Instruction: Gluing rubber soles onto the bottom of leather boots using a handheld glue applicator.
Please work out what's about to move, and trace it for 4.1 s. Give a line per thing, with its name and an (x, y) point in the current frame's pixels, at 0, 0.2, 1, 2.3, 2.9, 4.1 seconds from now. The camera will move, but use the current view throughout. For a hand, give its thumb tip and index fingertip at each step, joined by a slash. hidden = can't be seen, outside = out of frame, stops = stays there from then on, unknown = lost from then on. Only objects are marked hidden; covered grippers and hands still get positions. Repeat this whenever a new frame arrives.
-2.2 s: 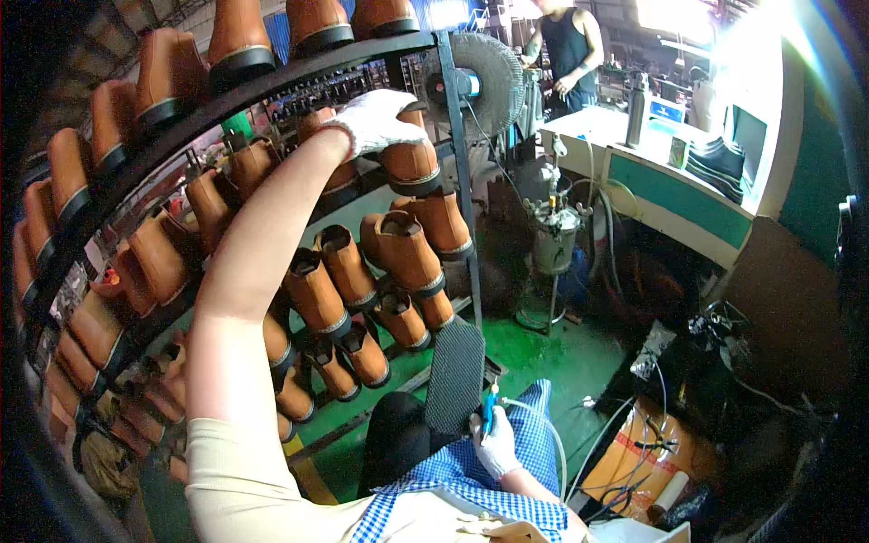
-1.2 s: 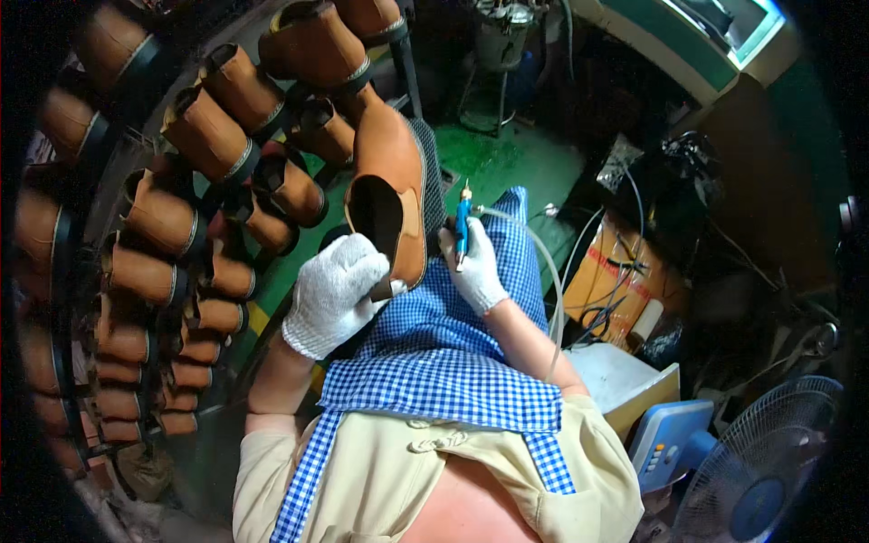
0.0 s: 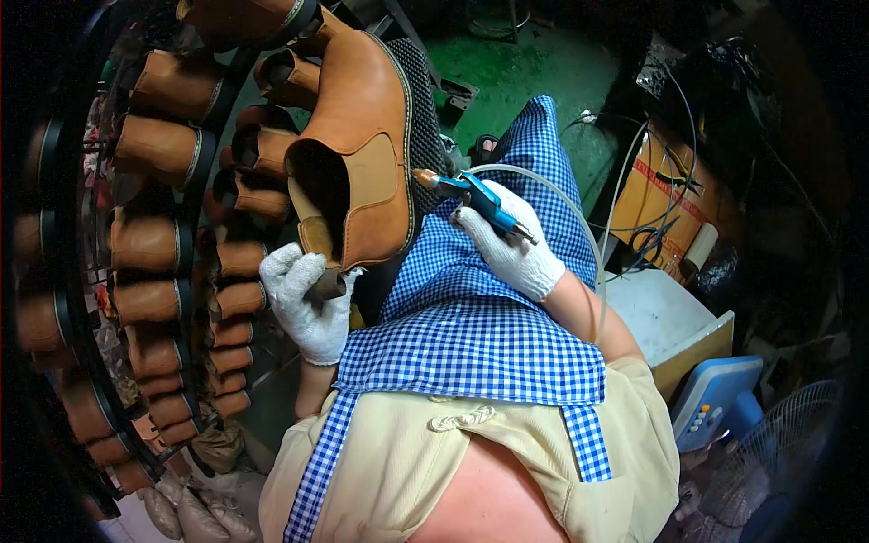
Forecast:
blue glue applicator with hose: (478, 200) (469, 209) (543, 249) (543, 102) (520, 110) (452, 152)
brown leather boot: (353, 152) (353, 153) (410, 140) (421, 105) (414, 97) (376, 97)
black textured swivel shoe stand: (422, 122) (422, 122) (441, 117) hidden (402, 158) hidden
left hand: (347, 274)/(315, 257) (344, 270)/(311, 252) (408, 217)/(427, 193) (461, 3)/outside (454, 0)/outside (371, 208)/(330, 165)
right hand: (451, 217)/(472, 220) (443, 227)/(465, 230) (511, 263)/(520, 260) (516, 103)/(514, 109) (493, 111)/(495, 121) (431, 161)/(437, 153)

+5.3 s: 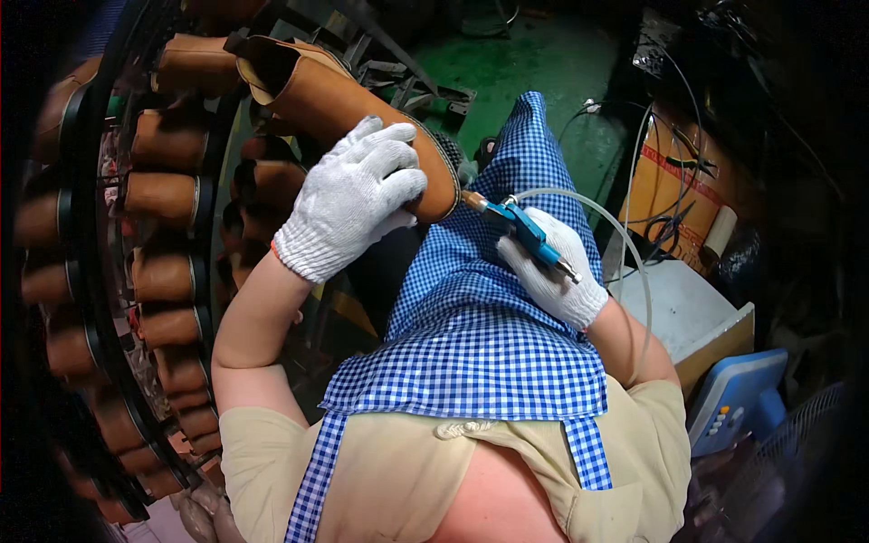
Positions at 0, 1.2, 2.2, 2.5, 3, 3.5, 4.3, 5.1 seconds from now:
blue glue applicator with hose: (524, 231) (555, 178) (607, 166) (651, 183) (650, 186) (617, 126) (453, 110) (426, 123)
brown leather boot: (346, 119) (415, 50) (415, 50) (415, 50) (420, 49) (499, 77) (353, 96) (333, 121)
black textured swivel shoe stand: (441, 149) (374, 158) (464, 110) stops
left hand: (400, 215)/(416, 184) (351, 112)/(363, 82) (486, 64)/(473, 51) (427, 75)/(415, 64) (416, 51)/(410, 51) (469, 55)/(462, 56) (344, 165)/(332, 159) (227, 204)/(225, 182)
right hand: (496, 246)/(514, 248) (533, 183)/(533, 176) (583, 162)/(587, 160) (625, 182)/(625, 188) (625, 178)/(619, 183) (597, 120)/(597, 118) (423, 116)/(432, 95) (396, 130)/(409, 131)

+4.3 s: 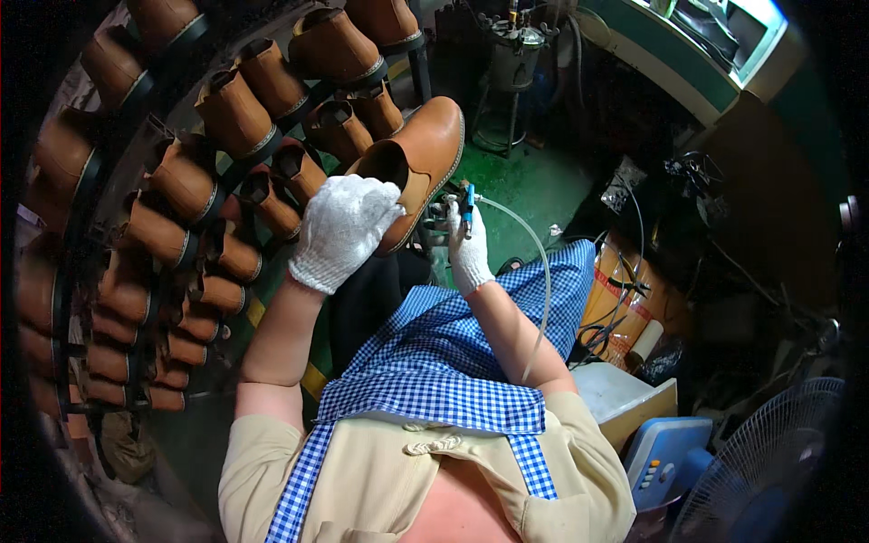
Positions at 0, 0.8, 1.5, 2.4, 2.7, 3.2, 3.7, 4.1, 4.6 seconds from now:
blue glue applicator with hose: (467, 209) (449, 211) (465, 208) (501, 232) (507, 248) (517, 253) (535, 233) (533, 226) (521, 247)
brown leather boot: (411, 163) (382, 176) (396, 192) (433, 209) (427, 219) (434, 214) stops
left hand: (399, 212)/(393, 202) (274, 191)/(279, 171) (367, 208)/(365, 176) (422, 314)/(386, 247) (402, 314)/(386, 220) (375, 318)/(404, 308) (374, 317)/(399, 312) (371, 321)/(391, 314) (376, 315)/(393, 307)
right hand: (444, 206)/(454, 191) (424, 207)/(432, 212) (436, 211)/(443, 209) (477, 234)/(487, 235) (492, 259)/(516, 242) (501, 261)/(513, 256) (519, 232)/(510, 236) (513, 226)/(506, 225) (499, 245)/(499, 245)

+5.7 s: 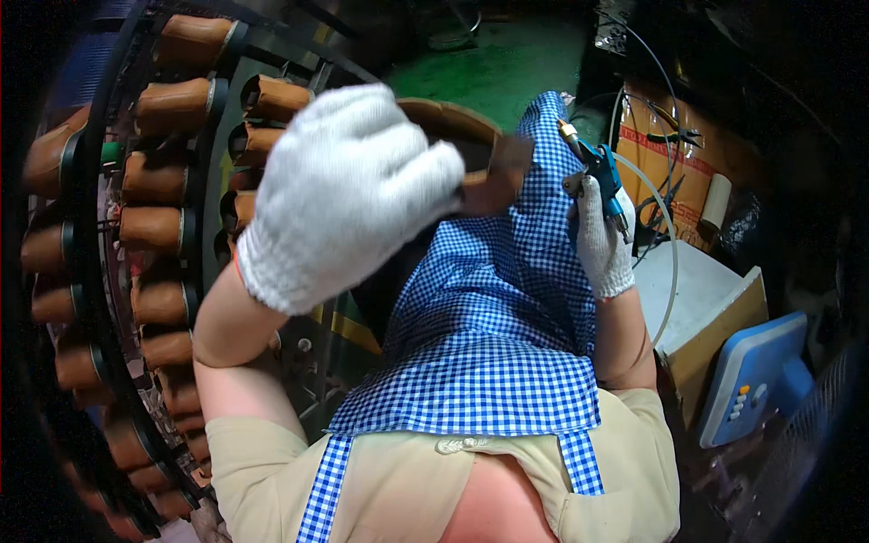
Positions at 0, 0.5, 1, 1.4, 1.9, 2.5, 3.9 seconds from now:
blue glue applicator with hose: (600, 174) (546, 163) (497, 144) (477, 190) (490, 232) (534, 255) (534, 126)
brown leather boot: (441, 149) (377, 135) (369, 138) (368, 147) (365, 148) (370, 158) (365, 138)
black textured swivel shoe stand: (428, 133) (428, 133) (428, 133) (428, 133) (428, 133) (409, 112) (454, 144)
left hand: (427, 204)/(442, 169) (366, 107)/(361, 82) (356, 111)/(353, 88) (357, 98)/(354, 78) (296, 137)/(322, 84) (303, 136)/(308, 96) (321, 243)/(334, 172)
right hand: (581, 179)/(570, 186) (522, 173)/(514, 175) (467, 154)/(464, 156) (451, 203)/(464, 206) (460, 247)/(476, 249) (505, 272)/(519, 271) (501, 129)/(504, 137)

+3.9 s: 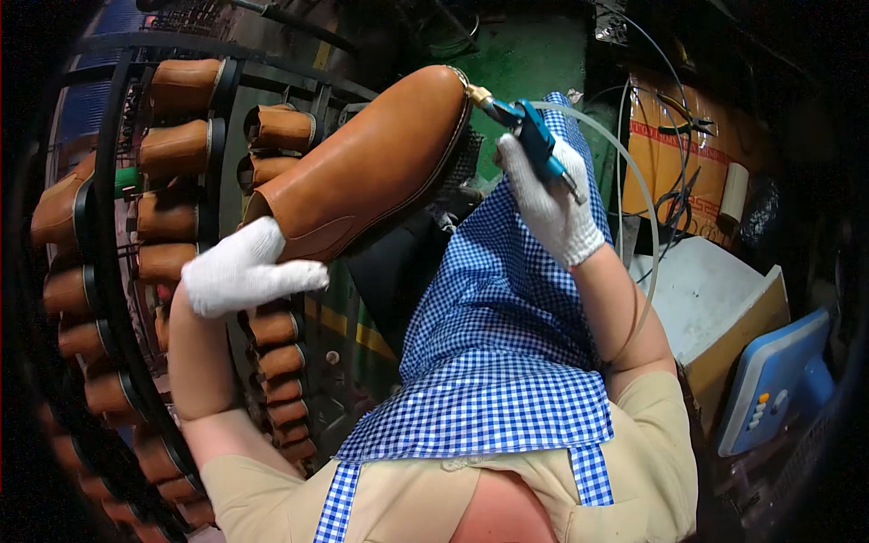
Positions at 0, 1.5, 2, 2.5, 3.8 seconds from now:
blue glue applicator with hose: (532, 138) (449, 281) (490, 184) (511, 144) (494, 166)
brown leather boot: (367, 163) (354, 198) (382, 172) (389, 175) (89, 91)
brown leather boot: (64, 202) (64, 202) (64, 202) (64, 202) (96, 163)
black textured swivel shoe stand: (455, 163) (429, 183) stops
left hand: (327, 271)/(338, 201) (301, 184)/(352, 182) (360, 328)/(340, 241) (380, 309)/(367, 285) (65, 167)/(48, 174)
right hand: (498, 146)/(504, 152) (446, 294)/(456, 288) (473, 187)/(471, 174) (489, 168)/(492, 138) (473, 187)/(479, 161)

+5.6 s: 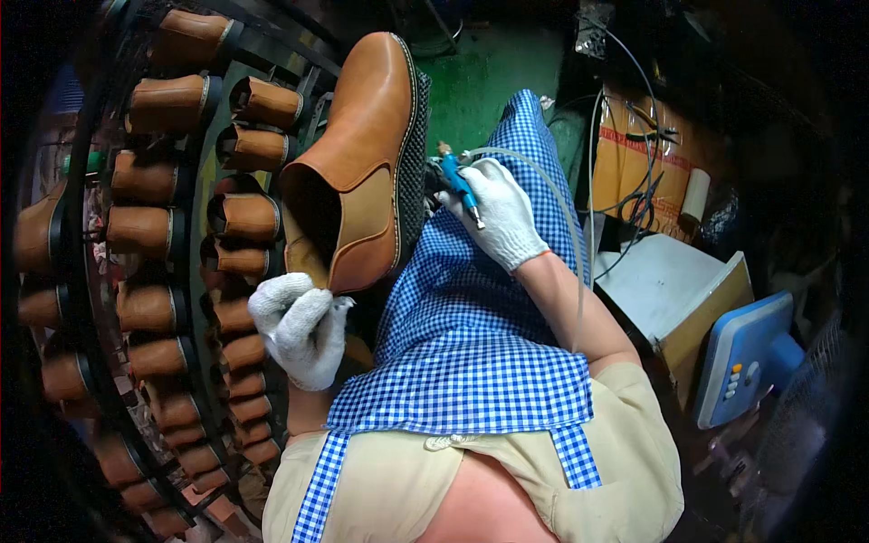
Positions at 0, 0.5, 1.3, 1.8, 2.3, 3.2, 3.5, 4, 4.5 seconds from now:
blue glue applicator with hose: (459, 185) (498, 218) (461, 240) (470, 241) (464, 246) (531, 283) (552, 275) (567, 196) (515, 113)
brown leather boot: (353, 166) (348, 172) (343, 175) (341, 176) (343, 172) (391, 172) (423, 168) (477, 133) (380, 135)
black textured swivel shoe stand: (413, 163) (413, 163) (413, 163) (413, 163) (413, 163) (420, 161) (422, 137) (426, 135) (429, 133)
left hand: (339, 301)/(320, 293) (317, 302)/(310, 300) (318, 302)/(314, 300) (315, 302)/(311, 301) (313, 303)/(313, 297) (378, 283)/(443, 253) (414, 233)/(487, 189) (497, 95)/(513, 57) outside
right hand: (449, 199)/(461, 178) (476, 235)/(490, 232) (440, 255)/(452, 249) (446, 261)/(455, 240) (440, 268)/(434, 223) (503, 304)/(503, 252) (522, 293)/(531, 240) (541, 203)/(548, 161) (489, 115)/(491, 83)

